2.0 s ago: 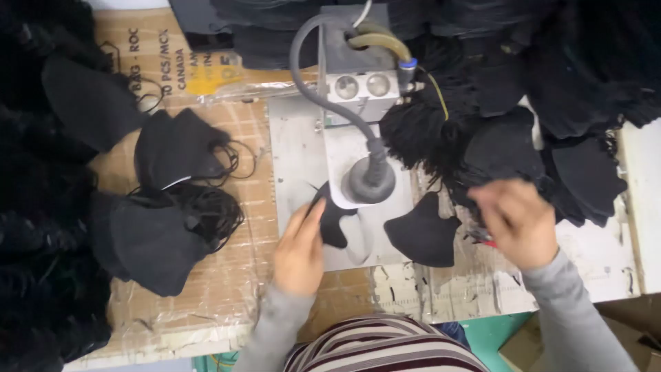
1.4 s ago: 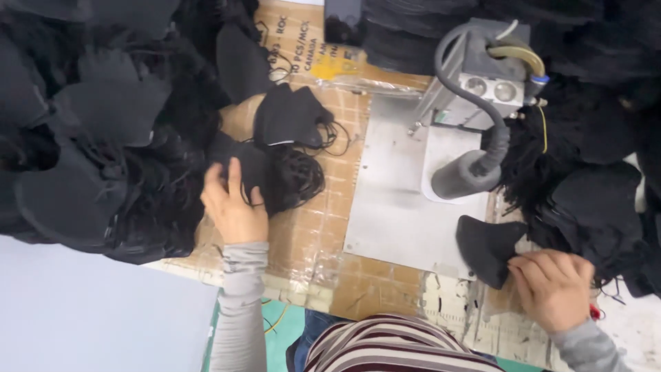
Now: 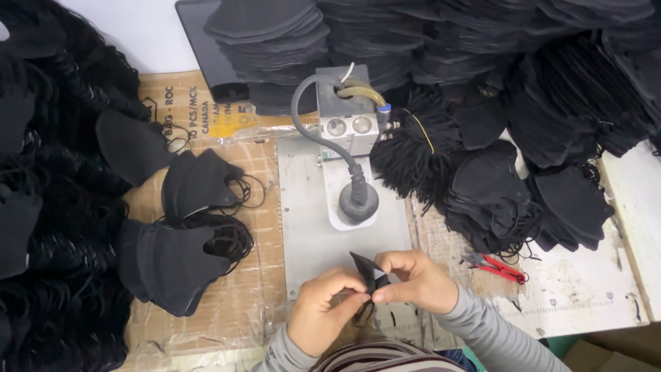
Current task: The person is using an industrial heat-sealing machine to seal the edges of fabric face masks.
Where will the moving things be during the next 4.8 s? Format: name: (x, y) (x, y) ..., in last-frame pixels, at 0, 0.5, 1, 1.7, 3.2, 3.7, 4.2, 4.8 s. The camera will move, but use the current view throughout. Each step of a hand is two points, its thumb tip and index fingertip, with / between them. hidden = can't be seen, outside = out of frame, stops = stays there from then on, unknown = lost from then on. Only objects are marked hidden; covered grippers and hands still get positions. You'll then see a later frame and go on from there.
black fabric face mask: (370, 275) (342, 257) (318, 246) (314, 241) (312, 223) (313, 219) (312, 216) (289, 248)
left hand: (362, 300)/(361, 289) (343, 291)/(335, 268) (353, 262)/(336, 231) (355, 257)/(335, 227) (350, 240)/(323, 209) (349, 233)/(323, 203) (348, 233)/(321, 200) (283, 267)/(275, 237)
right hand: (378, 298)/(392, 286) (392, 160)/(392, 152) (410, 170)/(412, 166) (396, 236)/(391, 229) (374, 244)/(367, 236) (366, 229)/(365, 209) (370, 225)/(368, 212) (375, 250)/(373, 241)

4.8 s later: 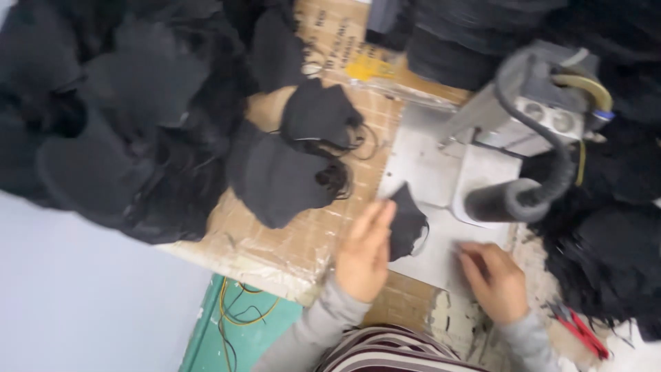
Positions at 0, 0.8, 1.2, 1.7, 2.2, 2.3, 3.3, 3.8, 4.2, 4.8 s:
black fabric face mask: (403, 221) (283, 157) hidden hidden hidden hidden hidden hidden hidden hidden
thick stack of black face masks: (277, 178) (277, 178) (277, 156) (265, 155) (265, 163) (266, 170) (295, 189) (295, 173) (293, 163) (289, 164)
small stack of black face masks: (320, 116) (311, 105) (300, 82) hidden hidden hidden hidden hidden hidden hidden
left hand: (380, 237)/(389, 204) (298, 177)/(232, 147) (293, 179)/(226, 143) (288, 179)/(217, 143) (284, 182)/(227, 144) (282, 196)/(234, 146) (314, 212)/(279, 155) (314, 204)/(266, 137) (318, 197)/(270, 133) (289, 177)/(274, 130)
right hand: (463, 260)/(464, 250) (321, 110)/(332, 81) (319, 80)/(319, 64) (291, 67)/(298, 25) (296, 175)/(283, 127) (297, 175)/(294, 94) (309, 223)/(297, 138) (333, 214)/(333, 126) (326, 188)/(318, 159) (337, 203)/(330, 199)

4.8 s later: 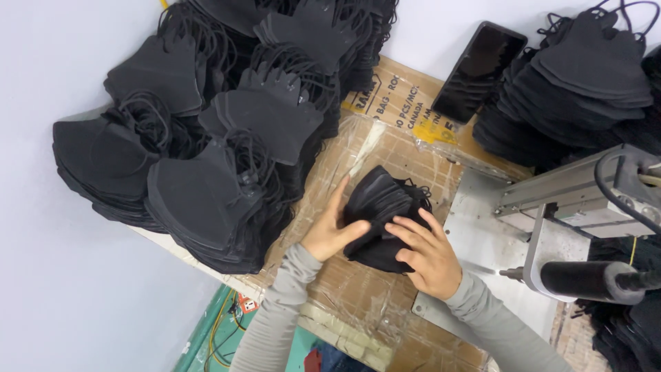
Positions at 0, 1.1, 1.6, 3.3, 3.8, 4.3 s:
thick stack of black face masks: (384, 219) (395, 243) (405, 257) (367, 73) (370, 81) (370, 81)
left hand: (367, 227)/(348, 176) (384, 267)/(374, 206) (377, 285)/(395, 231) (377, 68)/(349, 96) unknown
right hand: (406, 260)/(405, 256) (401, 251)/(422, 206) (412, 281)/(439, 214) outside outside outside

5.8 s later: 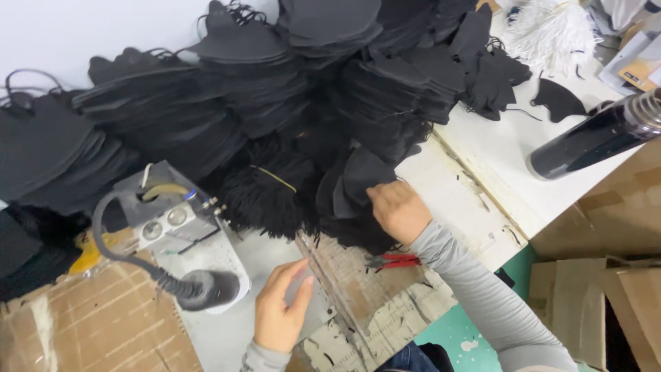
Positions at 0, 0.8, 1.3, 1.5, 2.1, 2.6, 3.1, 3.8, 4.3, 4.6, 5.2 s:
stack of unfinished black masks: (356, 184) (349, 203) stops
black fabric face mask: hidden (255, 335) (232, 341) (226, 340) (224, 330) (207, 328) (209, 314) (206, 309) outside outside outside
black fabric face mask: hidden hidden hidden hidden hidden hidden hidden hidden (364, 193) (385, 165) (260, 352)
left hand: (310, 282)/(304, 263) outside/(242, 359) (250, 342)/(241, 316) (258, 337)/(235, 314) (255, 333)/(228, 311) (247, 324)/(215, 304) (241, 312)/(208, 294) (239, 309)/(204, 291) outside outside outside
right hand: (376, 205)/(370, 190) (276, 235)/(266, 232) (282, 245)/(279, 243) (277, 293)/(270, 288) (258, 298)/(258, 281) (282, 302)/(275, 298) (274, 289)/(270, 276) (277, 281)/(270, 274) (365, 225)/(371, 199) (395, 198)/(396, 189) (289, 348)/(290, 334)

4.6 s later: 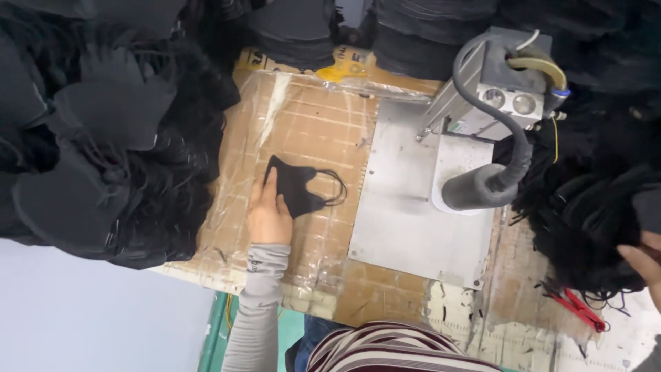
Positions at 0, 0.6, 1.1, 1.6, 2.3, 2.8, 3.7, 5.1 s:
black fabric face mask: (292, 188) (311, 186) stops
black fabric face mask: (649, 210) (490, 262) (420, 218) (412, 207) (405, 205) (406, 206) (403, 180) (401, 178)
left hand: (280, 198)/(270, 168) (432, 270)/(436, 261) (424, 245)/(419, 214) (428, 237)/(427, 203) (424, 236)/(424, 201) (420, 233)/(421, 201) (419, 210)/(420, 178) (417, 207)/(416, 175)
right hand: (621, 247)/(628, 240) (502, 283)/(516, 275) (512, 157)/(513, 153) (455, 212)/(461, 203) (445, 212)/(453, 199) (476, 246)/(464, 227) (463, 217)/(466, 206) (448, 211)/(453, 194)

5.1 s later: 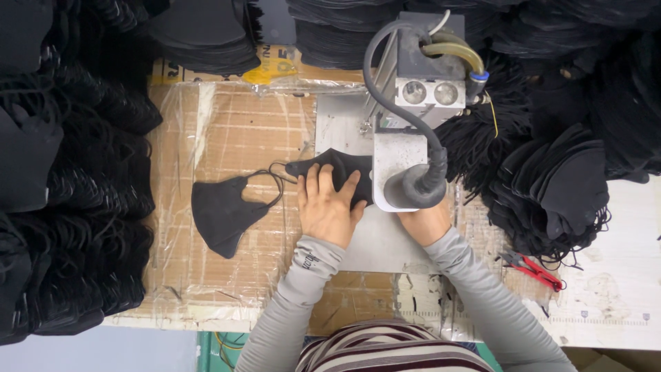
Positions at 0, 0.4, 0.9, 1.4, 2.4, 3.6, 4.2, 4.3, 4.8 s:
black fabric face mask: (341, 178) (340, 210) (229, 209) (231, 218) stops
black fabric face mask: hidden hidden (582, 180) (432, 260) (415, 254) (369, 242) (354, 210) stops
left hand: (364, 204)/(357, 171) (317, 224)/(320, 191) (223, 223)/(206, 197) (431, 304)/(421, 266) (385, 279)/(389, 270) (368, 259)/(370, 246) (381, 238)/(368, 200) stops
right hand: (396, 199)/(398, 183) (458, 223)/(458, 213) (550, 219)/(572, 196) (452, 287)/(464, 270) (441, 282)/(440, 266) (394, 222)/(389, 217) (394, 205)/(398, 188) stops

